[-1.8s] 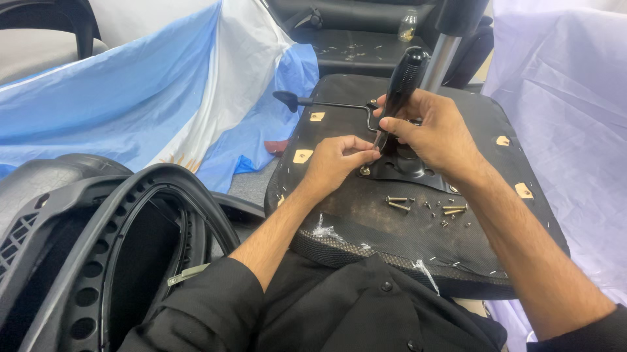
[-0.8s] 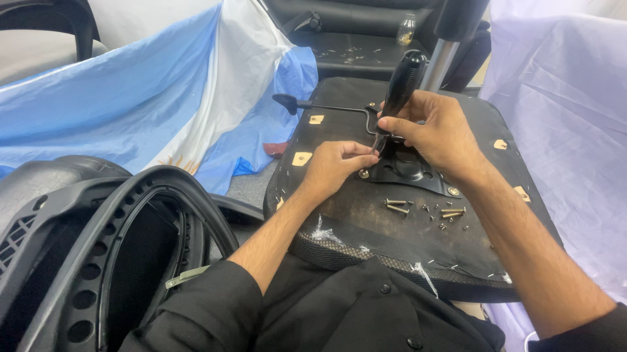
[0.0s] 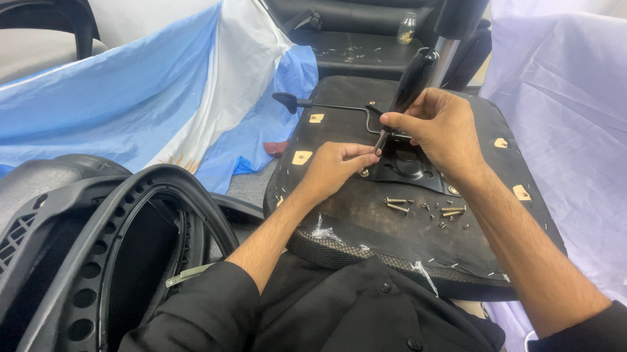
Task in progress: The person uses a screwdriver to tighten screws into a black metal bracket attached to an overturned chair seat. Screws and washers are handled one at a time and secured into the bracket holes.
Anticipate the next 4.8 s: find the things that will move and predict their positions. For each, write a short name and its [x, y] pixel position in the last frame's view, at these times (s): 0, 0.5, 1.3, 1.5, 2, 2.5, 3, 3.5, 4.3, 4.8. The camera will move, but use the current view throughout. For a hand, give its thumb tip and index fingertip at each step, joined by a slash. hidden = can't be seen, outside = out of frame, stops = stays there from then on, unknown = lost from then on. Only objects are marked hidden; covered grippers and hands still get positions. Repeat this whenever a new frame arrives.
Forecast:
black-handled screwdriver: [404, 98] [405, 99] [402, 99] [401, 100] [398, 97] [398, 96] [402, 94] [395, 92] [390, 97] [397, 95]
left hand: [375, 158]/[378, 153] [377, 160]/[371, 158] [374, 161]/[373, 157] [374, 162]/[371, 160] [377, 163]/[367, 163] [373, 158]/[374, 152] [377, 157]/[373, 153] [378, 156]/[370, 154] [375, 156]/[372, 153] [375, 154]/[376, 150]
right hand: [387, 118]/[402, 118] [395, 118]/[395, 103] [388, 118]/[398, 112] [388, 119]/[394, 111] [389, 119]/[386, 101] [387, 119]/[390, 104] [389, 117]/[394, 102] [388, 117]/[388, 101] [383, 121]/[381, 102] [380, 123]/[387, 106]

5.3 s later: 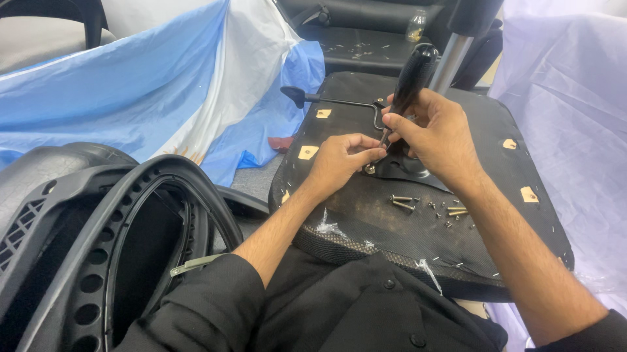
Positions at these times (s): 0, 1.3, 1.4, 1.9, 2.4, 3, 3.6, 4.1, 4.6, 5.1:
right hand: [388, 116]/[391, 104] [388, 116]/[389, 105] [388, 117]/[386, 106] [383, 117]/[390, 114] [398, 111]/[399, 91] [395, 114]/[395, 90] [385, 118]/[395, 113] [390, 117]/[389, 102] [394, 117]/[390, 93] [387, 116]/[392, 108]

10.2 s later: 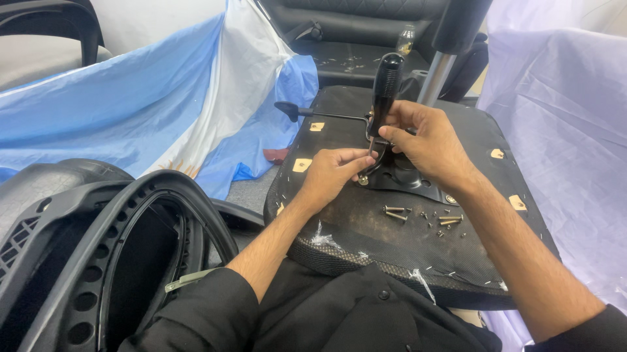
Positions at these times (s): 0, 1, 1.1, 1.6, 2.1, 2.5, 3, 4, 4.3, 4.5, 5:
black-handled screwdriver: [382, 104] [383, 103] [381, 103] [383, 106] [389, 106] [389, 107] [393, 117] [388, 114] [380, 111] [391, 109] [384, 107]
right hand: [384, 128]/[376, 113] [361, 177]/[371, 180] [362, 176]/[370, 180] [366, 172]/[370, 175] [365, 172]/[369, 174] [367, 173]/[369, 173] [363, 178]/[370, 173] [366, 170]/[367, 173] stops

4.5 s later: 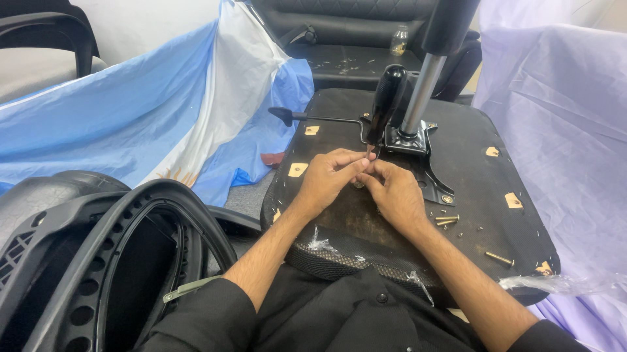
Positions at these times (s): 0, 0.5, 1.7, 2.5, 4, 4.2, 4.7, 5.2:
black-handled screwdriver: [382, 111] [376, 109] [374, 107] [382, 106] [366, 106] [363, 107] [364, 108] [373, 105]
left hand: [365, 162]/[371, 159] [364, 163]/[364, 160] [363, 181]/[357, 175] [358, 183]/[360, 170] [360, 167]/[363, 161] [363, 168]/[362, 164] [366, 169]/[359, 169] [361, 165]/[366, 159]
right hand: [360, 176]/[359, 177] [359, 175]/[364, 178] [360, 123]/[370, 119] [375, 115]/[374, 103] [362, 133]/[366, 123] [360, 133]/[360, 119] [352, 134]/[359, 122] [369, 127]/[367, 112]

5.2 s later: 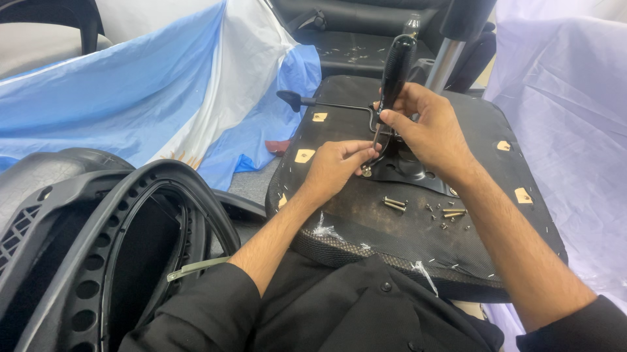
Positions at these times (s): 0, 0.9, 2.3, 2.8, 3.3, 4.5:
right hand: [385, 113]/[383, 97] [379, 118]/[384, 105] [384, 115]/[382, 102] [380, 117]/[386, 111] [381, 119]/[379, 105] [393, 112]/[388, 97]

